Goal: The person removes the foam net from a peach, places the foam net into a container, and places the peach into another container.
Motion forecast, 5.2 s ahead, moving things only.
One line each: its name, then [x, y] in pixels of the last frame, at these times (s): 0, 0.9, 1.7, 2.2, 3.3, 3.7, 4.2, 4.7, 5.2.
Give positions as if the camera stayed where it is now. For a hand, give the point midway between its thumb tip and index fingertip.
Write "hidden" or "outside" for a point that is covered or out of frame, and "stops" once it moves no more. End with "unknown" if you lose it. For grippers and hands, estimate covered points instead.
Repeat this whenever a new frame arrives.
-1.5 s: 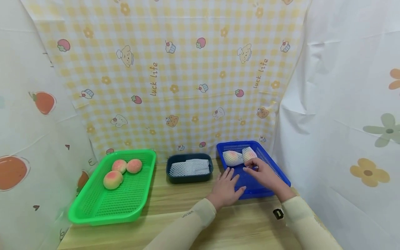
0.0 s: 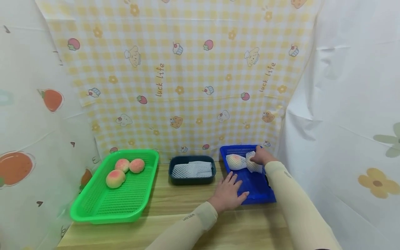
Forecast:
pink and yellow peach: [254, 161] hidden [252, 159] [251, 156] [226, 164] [204, 178] [194, 186] [192, 200] [192, 209]
white foam net: [253, 162] [250, 160] [250, 159] [250, 156] [224, 164] [204, 178] [192, 186] [190, 200] [190, 208]
left hand: [244, 188] [244, 189] [244, 189] [244, 189] [203, 175] [181, 176] [173, 176] [176, 179] [176, 182]
right hand: [253, 154] [250, 160] [251, 158] [249, 155] [223, 166] [203, 180] [192, 191] [189, 202] [188, 211]

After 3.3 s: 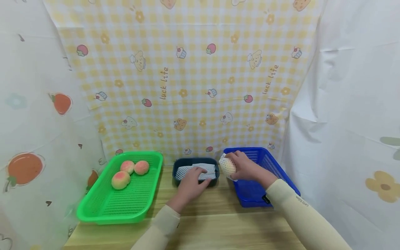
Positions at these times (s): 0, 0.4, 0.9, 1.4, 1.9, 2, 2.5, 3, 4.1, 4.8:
pink and yellow peach: [229, 166] [208, 179] [197, 187] [195, 202] [195, 210] [195, 210] [197, 209] [199, 209] [199, 208] [198, 204]
white foam net: [227, 166] [207, 180] [196, 187] [194, 201] [193, 209] [193, 209] [196, 209] [198, 209] [198, 208] [197, 205]
left hand: [206, 177] [184, 177] [176, 177] [179, 181] [179, 184] stops
right hand: [226, 168] [206, 182] [195, 192] [192, 204] [191, 213] [191, 212] [193, 210] [202, 185] [199, 207] [196, 205]

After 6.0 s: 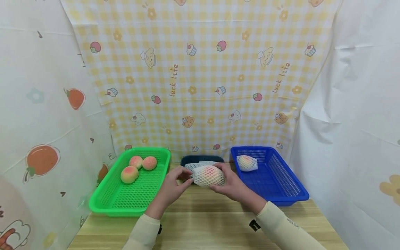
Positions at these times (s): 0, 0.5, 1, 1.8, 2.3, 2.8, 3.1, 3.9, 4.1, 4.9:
pink and yellow peach: [210, 176] [208, 179] [205, 179] [200, 180] [196, 181] [194, 181] [194, 181] [188, 180] [187, 179] [183, 179]
white foam net: [208, 176] [207, 179] [204, 179] [202, 180] [201, 180] [201, 181] [202, 181] [205, 180] [205, 174] [206, 152]
left hand: [191, 179] [195, 181] [198, 183] [194, 185] [192, 184] [191, 184] [191, 182] [188, 180] [186, 180] [182, 179]
right hand: [209, 177] [205, 180] [202, 182] [201, 183] [203, 183] [205, 185] [205, 187] [209, 181] [210, 172] [212, 151]

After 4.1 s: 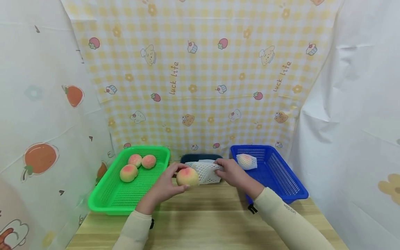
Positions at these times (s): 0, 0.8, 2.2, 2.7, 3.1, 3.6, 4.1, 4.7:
white foam net: [206, 173] [206, 151] [202, 168] [202, 168] [203, 168] [203, 168] [204, 167] [207, 167]
right hand: [211, 171] [212, 150] [205, 171] [204, 173] [203, 173] [203, 174] [203, 166] [207, 170]

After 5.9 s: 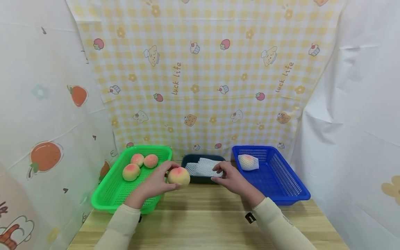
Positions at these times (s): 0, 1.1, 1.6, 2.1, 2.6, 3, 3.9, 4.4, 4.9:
pink and yellow peach: [179, 177] [154, 166] [149, 162] [147, 159] [148, 161] [148, 165] [148, 171] stops
left hand: [179, 177] [154, 167] [147, 163] [145, 158] [146, 160] [146, 165] [147, 168] [146, 170] [164, 158]
right hand: [211, 175] [211, 182] [210, 184] [210, 185] [209, 186] [209, 186] [208, 188] [208, 189] [210, 187]

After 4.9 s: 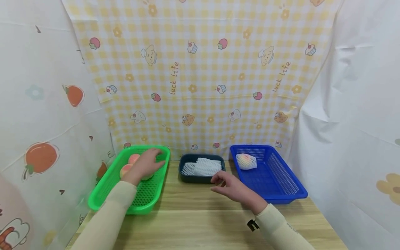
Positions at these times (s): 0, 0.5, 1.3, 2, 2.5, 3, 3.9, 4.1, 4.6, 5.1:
left hand: [162, 159] [194, 176] [220, 175] [239, 176] [253, 183] [255, 187] stops
right hand: [209, 187] [210, 185] [237, 172] [254, 170] [256, 170] [255, 168] [244, 153] [242, 154] [241, 161] [240, 161]

